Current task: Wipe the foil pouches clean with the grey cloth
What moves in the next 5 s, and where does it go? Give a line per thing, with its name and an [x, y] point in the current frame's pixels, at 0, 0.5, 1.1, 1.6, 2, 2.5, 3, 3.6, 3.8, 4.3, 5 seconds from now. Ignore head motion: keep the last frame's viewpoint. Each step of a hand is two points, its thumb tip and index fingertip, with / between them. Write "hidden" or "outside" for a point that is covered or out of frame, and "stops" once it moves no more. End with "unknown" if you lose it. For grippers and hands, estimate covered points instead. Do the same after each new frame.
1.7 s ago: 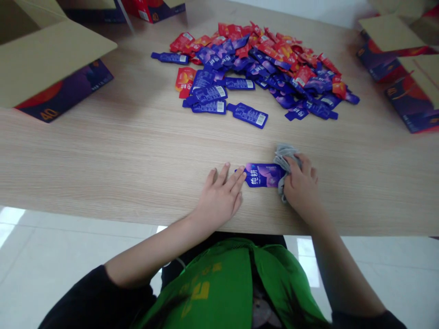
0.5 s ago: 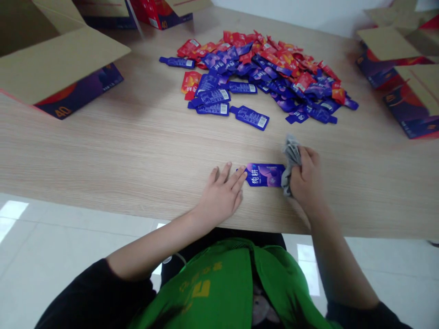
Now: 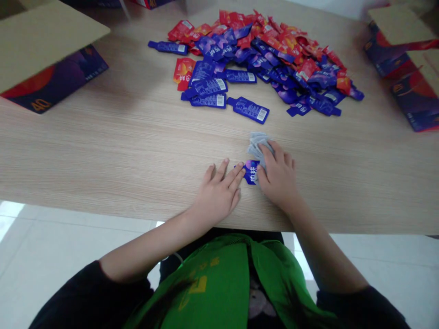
grey cloth: [260, 149] [277, 149] [286, 158] [241, 152] [282, 159] [247, 156] [294, 165] [271, 155] [287, 160] [265, 155] [248, 119]
blue foil pouch with purple artwork: [256, 172] [263, 172] [265, 172] [265, 173] [264, 171] [262, 172] [264, 172] [261, 171] [265, 171] [260, 172] [220, 115]
left hand: [238, 189]/[245, 171] [239, 189]/[245, 170] [238, 189]/[246, 172] [239, 189]/[244, 171] [238, 189]/[245, 171] [239, 189]/[244, 170] [238, 190]/[245, 171] [238, 189]/[246, 171] [238, 189]/[247, 171] [238, 189]/[245, 171] [240, 139]/[233, 117]
right hand: [260, 166]/[261, 146] [281, 163]/[278, 133] [288, 171]/[284, 152] [252, 167]/[243, 150] [285, 173]/[282, 153] [259, 170]/[249, 153] [300, 171]/[293, 153] [273, 170]/[269, 153] [291, 173]/[286, 156] [269, 174]/[262, 156] [255, 129]/[249, 114]

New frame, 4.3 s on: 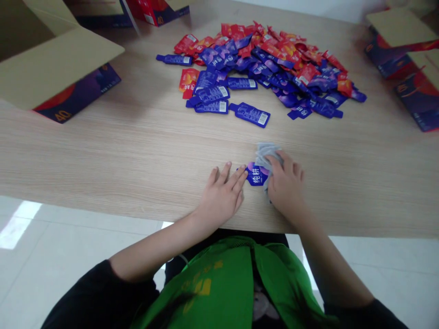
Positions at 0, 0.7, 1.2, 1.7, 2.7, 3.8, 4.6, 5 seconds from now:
grey cloth: [266, 158] [248, 123] [263, 119] [277, 126] [290, 161] [268, 145] [280, 139] [242, 127]
blue foil pouch with purple artwork: [261, 175] [222, 121] [229, 91] stops
blue foil pouch with barcode: hidden hidden hidden [278, 93] [231, 153] [264, 157] [265, 154] [267, 153]
left hand: [240, 191]/[247, 174] [241, 143]/[234, 122] [253, 99]/[256, 88] [288, 92]/[288, 93] [221, 151]/[224, 141] [248, 178]/[248, 158] [246, 176]/[247, 157] [247, 177]/[244, 162]
right hand: [270, 177]/[264, 159] [256, 132]/[249, 118] [271, 128]/[262, 117] [286, 137]/[276, 126] [299, 171]/[290, 159] [276, 152]/[265, 138] [284, 153]/[279, 136] [252, 142]/[241, 126]

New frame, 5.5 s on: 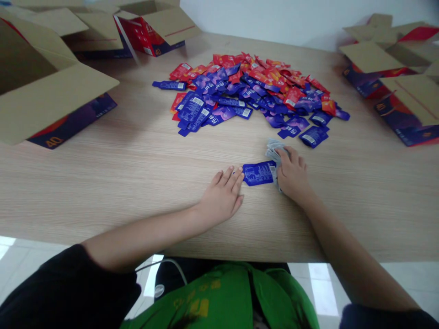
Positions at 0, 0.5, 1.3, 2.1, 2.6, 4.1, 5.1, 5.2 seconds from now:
grey cloth: [275, 156] [237, 155] [234, 151] [249, 158] [284, 170] [279, 180] [279, 170] [277, 168]
right hand: [280, 166]/[275, 150] [243, 167]/[234, 152] [245, 159]/[236, 144] [259, 169]/[247, 151] [288, 179]/[281, 164] [287, 191]/[275, 176] [281, 180]/[277, 164] [282, 180]/[277, 164]

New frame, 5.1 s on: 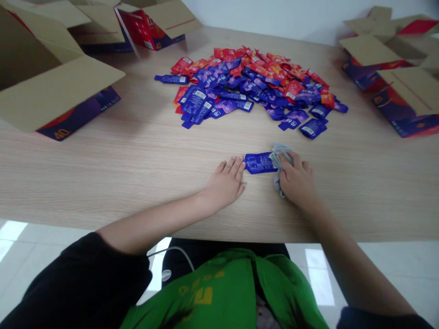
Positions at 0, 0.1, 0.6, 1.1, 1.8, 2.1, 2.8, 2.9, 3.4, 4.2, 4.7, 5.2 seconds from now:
grey cloth: [279, 160] [278, 159] [250, 153] [279, 161] [263, 155] [290, 166] [291, 170] [287, 166] [275, 160] [263, 160] [285, 162] [270, 165]
right hand: [281, 170]/[277, 155] [282, 169]/[277, 155] [257, 163]/[248, 151] [285, 163]/[276, 147] [265, 171]/[258, 156] [294, 172]/[287, 152] [298, 179]/[284, 167] [295, 174]/[281, 161] [278, 174]/[272, 157] [268, 176]/[260, 159] [289, 170]/[278, 155] [279, 181]/[265, 168]

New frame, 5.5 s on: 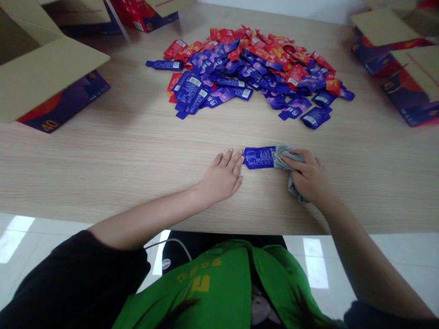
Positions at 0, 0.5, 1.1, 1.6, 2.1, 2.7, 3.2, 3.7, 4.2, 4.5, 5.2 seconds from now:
grey cloth: [287, 162] [254, 149] [284, 152] [275, 153] [283, 153] [282, 156] [259, 153] [287, 158] [286, 165] [279, 156] [280, 154]
right hand: [296, 170]/[280, 160] [258, 166]/[249, 151] [287, 158]/[278, 139] [278, 168]/[274, 150] [290, 164]/[281, 144] [290, 165]/[282, 148] [266, 170]/[254, 155] [290, 167]/[278, 151] [293, 176]/[277, 166] [286, 166]/[270, 152] [280, 166]/[277, 147]

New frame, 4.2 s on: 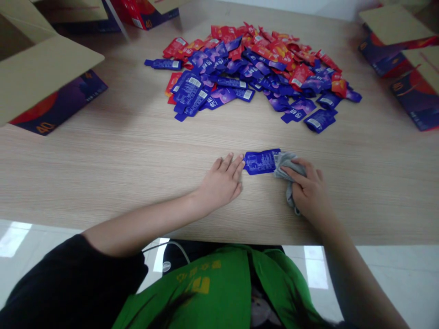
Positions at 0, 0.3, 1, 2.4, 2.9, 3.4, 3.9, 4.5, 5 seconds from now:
grey cloth: [287, 170] [281, 162] [281, 158] [279, 155] [260, 152] [286, 158] [271, 153] [242, 152] [285, 158]
right hand: [295, 182]/[279, 170] [288, 171]/[271, 156] [281, 171]/[278, 151] [287, 162]/[280, 142] [263, 165]/[258, 148] [291, 161]/[281, 143] [273, 166]/[270, 148] [248, 164]/[240, 149] [289, 169]/[283, 152]

